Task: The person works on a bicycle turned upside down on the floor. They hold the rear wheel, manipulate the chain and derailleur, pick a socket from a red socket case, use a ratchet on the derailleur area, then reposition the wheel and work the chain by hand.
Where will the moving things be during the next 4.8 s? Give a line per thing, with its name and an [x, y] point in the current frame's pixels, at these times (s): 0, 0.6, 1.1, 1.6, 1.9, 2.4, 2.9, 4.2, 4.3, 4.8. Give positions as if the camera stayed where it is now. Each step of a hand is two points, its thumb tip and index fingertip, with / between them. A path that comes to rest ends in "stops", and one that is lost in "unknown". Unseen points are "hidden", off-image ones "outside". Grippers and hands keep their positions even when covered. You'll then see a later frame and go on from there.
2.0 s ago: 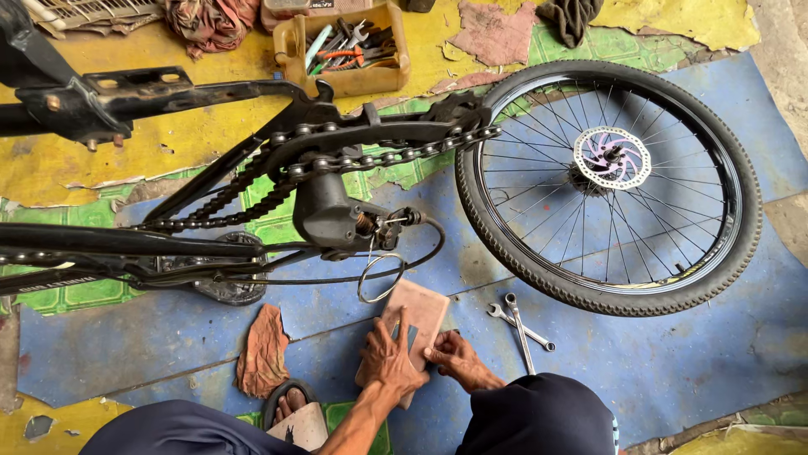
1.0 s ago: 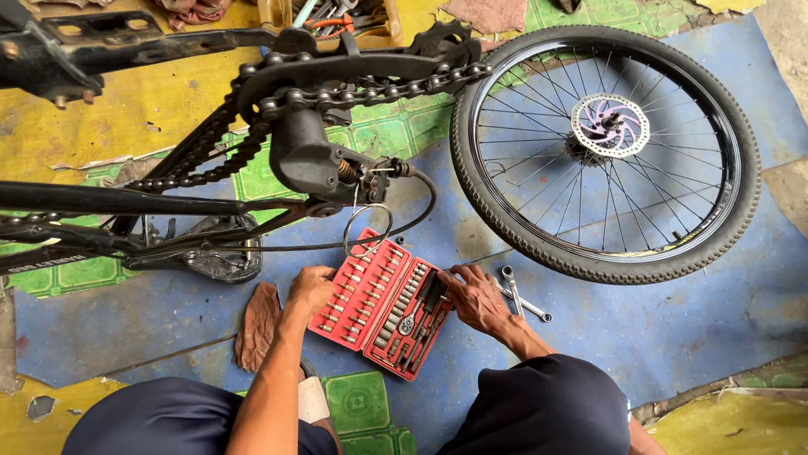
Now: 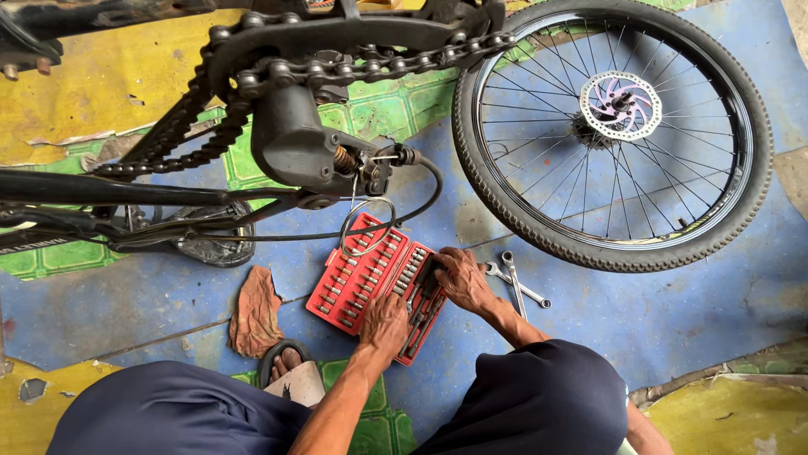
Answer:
red socket case: [380, 289] [380, 289] [380, 289] [380, 289] [382, 289] [383, 310] [391, 323] stops
ratchet wrench: [419, 288] [421, 286] [424, 290] [430, 278] [440, 262] [444, 291] [466, 238] [563, 223] [564, 223] [573, 229]
small metal bit socket: hidden hidden hidden hidden hidden hidden [410, 244] [549, 191] [551, 191] [559, 196]
left hand: [404, 322]/[400, 305] [403, 328]/[397, 300] [407, 326]/[407, 298] [348, 307]/[345, 285] [349, 314]/[349, 293] [342, 319]/[358, 301] [411, 246]/[414, 240] [533, 193]/[541, 179] [535, 193]/[544, 182] [544, 201]/[549, 191]
right hand: [439, 271]/[434, 256] [430, 268]/[433, 258] [432, 307]/[436, 301] [435, 286]/[437, 270] [443, 266]/[443, 257] [447, 294]/[452, 289] [468, 248]/[463, 240] [597, 190]/[562, 227] [601, 192]/[567, 230] [601, 205]/[577, 239]

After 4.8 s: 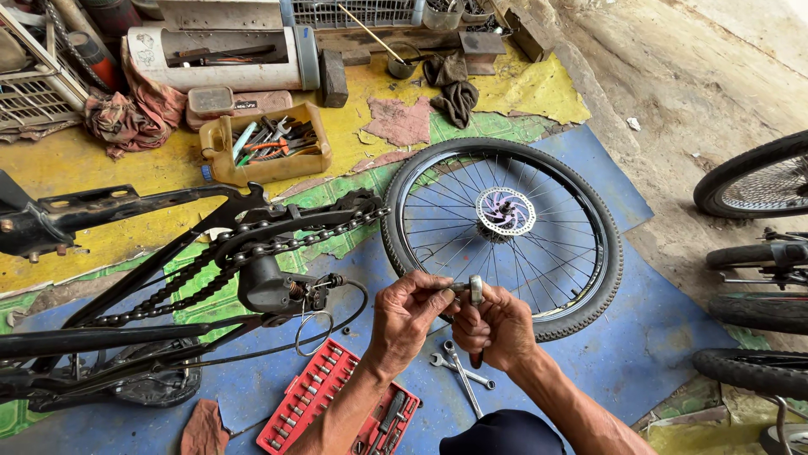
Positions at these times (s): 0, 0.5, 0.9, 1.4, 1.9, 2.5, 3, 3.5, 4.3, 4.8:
ratchet wrench: [476, 311] [473, 307] [476, 307] [502, 300] [481, 311] [489, 317] [497, 322] [493, 328] [497, 346] [385, 380]
small metal bit socket: [457, 288] [454, 285] [455, 285] [450, 283] [461, 301] [470, 308] [482, 307] [480, 311] [481, 333] [358, 372]
left hand: [448, 293]/[450, 286] [449, 291]/[452, 281] [449, 291]/[453, 282] [443, 289]/[451, 281] [452, 301]/[462, 301] [461, 309]/[467, 305] [473, 310]/[481, 306] [475, 315]/[479, 307] [470, 326]/[476, 323] [339, 363]/[351, 365]
right hand: [489, 290]/[479, 318] [487, 283]/[478, 316] [491, 285]/[480, 315] [519, 286]/[504, 316] [498, 299]/[482, 329] [500, 305]/[487, 334] [521, 310]/[489, 334] [513, 314]/[494, 344] [488, 352]/[489, 324] [393, 388]/[388, 364]

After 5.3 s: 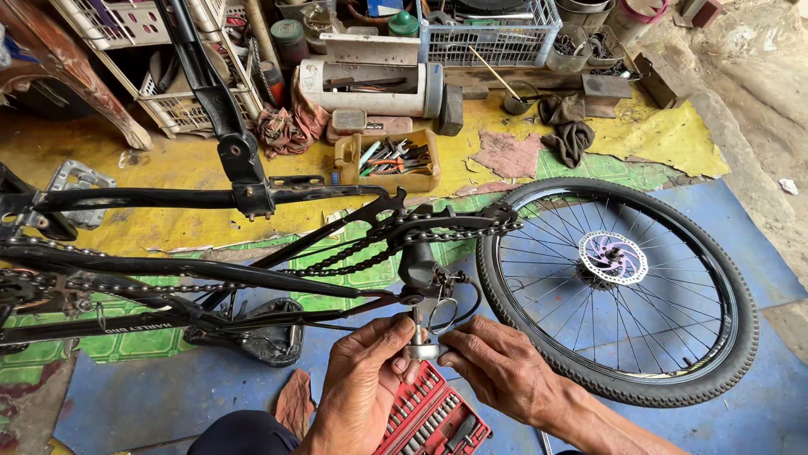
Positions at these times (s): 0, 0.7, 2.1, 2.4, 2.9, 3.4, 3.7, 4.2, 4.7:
ratchet wrench: [441, 350] [429, 348] [452, 335] [445, 347] [448, 340] [452, 338] [438, 348] [447, 339] [437, 344]
left hand: [403, 326]/[415, 324] [390, 331]/[390, 295] [403, 317]/[404, 284] [402, 307]/[404, 285] [402, 310]/[405, 285] [401, 311]/[395, 294] [405, 310]/[399, 288] [429, 288]/[429, 290] [426, 277]/[420, 293]
right hand: [444, 361]/[443, 338] [430, 352]/[420, 348] [462, 350]/[480, 331] [445, 355]/[445, 349] [464, 354]/[474, 347] [473, 344]/[464, 316] [434, 366]/[432, 358] [458, 355]/[464, 344] [432, 364]/[438, 357]

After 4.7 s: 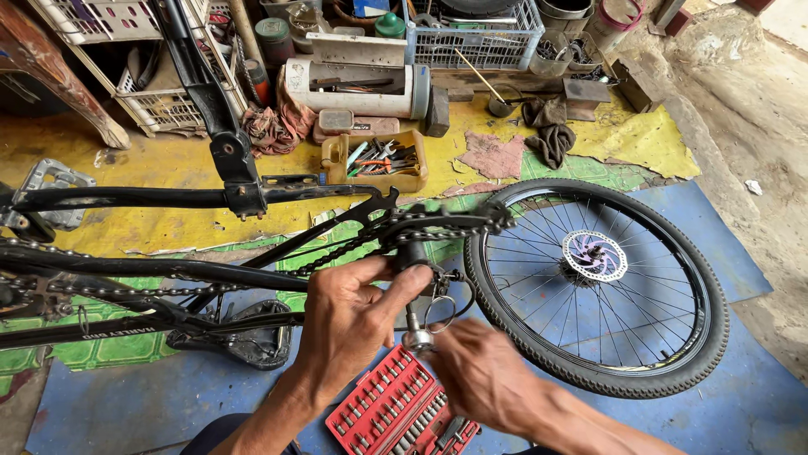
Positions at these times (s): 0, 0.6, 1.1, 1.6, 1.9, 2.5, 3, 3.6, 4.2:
black rear derailleur: [412, 259] [391, 268] [385, 270] [395, 268] [382, 267] [392, 268] [389, 270] [399, 267] [394, 265]
bicycle chain: [337, 262] [332, 273] [331, 274] [339, 272] [331, 273] stops
left hand: [423, 274]/[417, 290] [392, 278]/[403, 297] [387, 287]/[394, 305] [400, 286]/[407, 291] [386, 284]/[395, 298] [400, 286]/[407, 291] [395, 292]/[401, 298] [406, 286]/[403, 293] [403, 286]/[407, 289]
right hand: [427, 361]/[433, 354] [457, 352]/[462, 333] [420, 366]/[420, 355] [416, 365]/[408, 350] [462, 349]/[452, 318] [438, 357]/[443, 332] [428, 358]/[434, 343] [419, 359]/[429, 299] [416, 358]/[421, 343]

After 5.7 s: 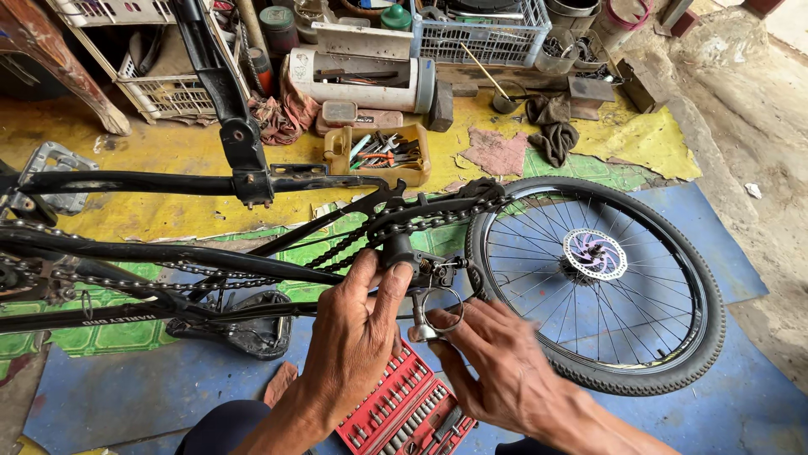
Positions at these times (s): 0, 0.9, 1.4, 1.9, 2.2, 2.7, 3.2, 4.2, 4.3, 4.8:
ratchet wrench: [438, 334] [460, 338] [440, 357] [435, 369] [464, 356] [458, 348] [460, 345] [483, 346] [485, 347] [467, 347]
small metal bit socket: [418, 315] [421, 330] [418, 337] [418, 353] [424, 347] [434, 338] [444, 328] hidden hidden hidden
black rear derailleur: [400, 253] [398, 262] [403, 275] [413, 301] [456, 302] [456, 276] [456, 266] [471, 270] [470, 270] [447, 287]
bicycle chain: [337, 264] [339, 269] [338, 271] [343, 268] [366, 270] [365, 258] [368, 257] [376, 258] [378, 257] [361, 266]
left hand: [406, 273]/[399, 281] [397, 274]/[403, 297] [405, 302]/[412, 300] [416, 320]/[415, 308] [451, 324]/[445, 307] [452, 297]/[449, 283] [452, 284]/[449, 279] [474, 292]/[467, 278] [476, 297]/[467, 279] [463, 301]/[450, 296]
right hand: [438, 351]/[432, 324] [454, 360]/[441, 322] [431, 372]/[438, 312] [437, 377]/[437, 338] [448, 378]/[452, 350] [455, 359]/[459, 325] [456, 358]/[463, 308] [470, 356]/[468, 312] [468, 358]/[463, 316] [455, 359]/[446, 329]

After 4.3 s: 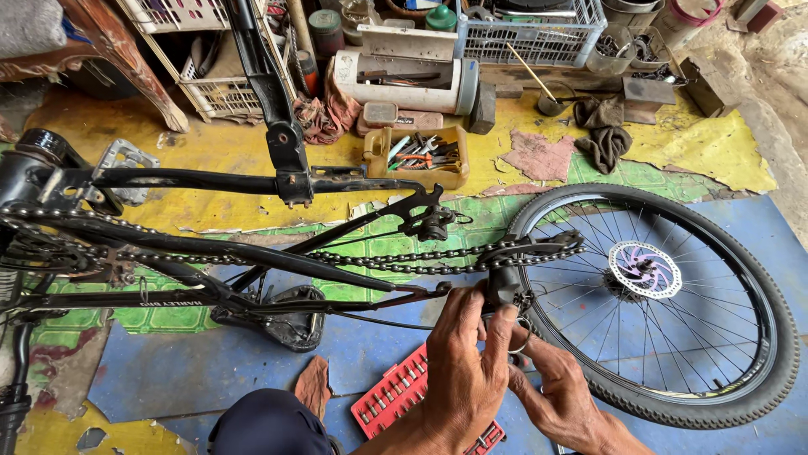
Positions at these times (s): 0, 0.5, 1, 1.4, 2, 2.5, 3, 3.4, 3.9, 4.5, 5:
ratchet wrench: [518, 361] [499, 359] [484, 363] [484, 363] [503, 366] [515, 426] [527, 442] stops
small metal bit socket: hidden hidden [466, 345] [468, 344] [486, 360] [511, 412] stops
black rear derailleur: [505, 282] [480, 296] [459, 295] [459, 292] [455, 292] [458, 291] [463, 287] [478, 309] [495, 284] [494, 279] [489, 276]
bicycle chain: [410, 263] [393, 270] [387, 274] [388, 275] [393, 276] [392, 276] [392, 272] [400, 278] [406, 257] [423, 254] [434, 250]
left hand: [511, 311]/[501, 290] [496, 313]/[483, 306] [468, 298]/[462, 311] [467, 297]/[464, 307] [463, 294]/[462, 306] [465, 298]/[460, 322] [463, 290]/[467, 318] [481, 312]/[478, 313] [500, 380]/[472, 342] [421, 235]/[420, 220] [428, 278]/[428, 240]
right hand: [498, 372]/[496, 327] [485, 372]/[478, 339] [476, 371]/[474, 364] [476, 374]/[474, 362] [495, 374]/[496, 365] [504, 430]/[508, 428] [529, 307]/[509, 287] [492, 347]/[484, 316] [503, 314]/[504, 293] [499, 313]/[504, 284] [494, 307]/[496, 276]

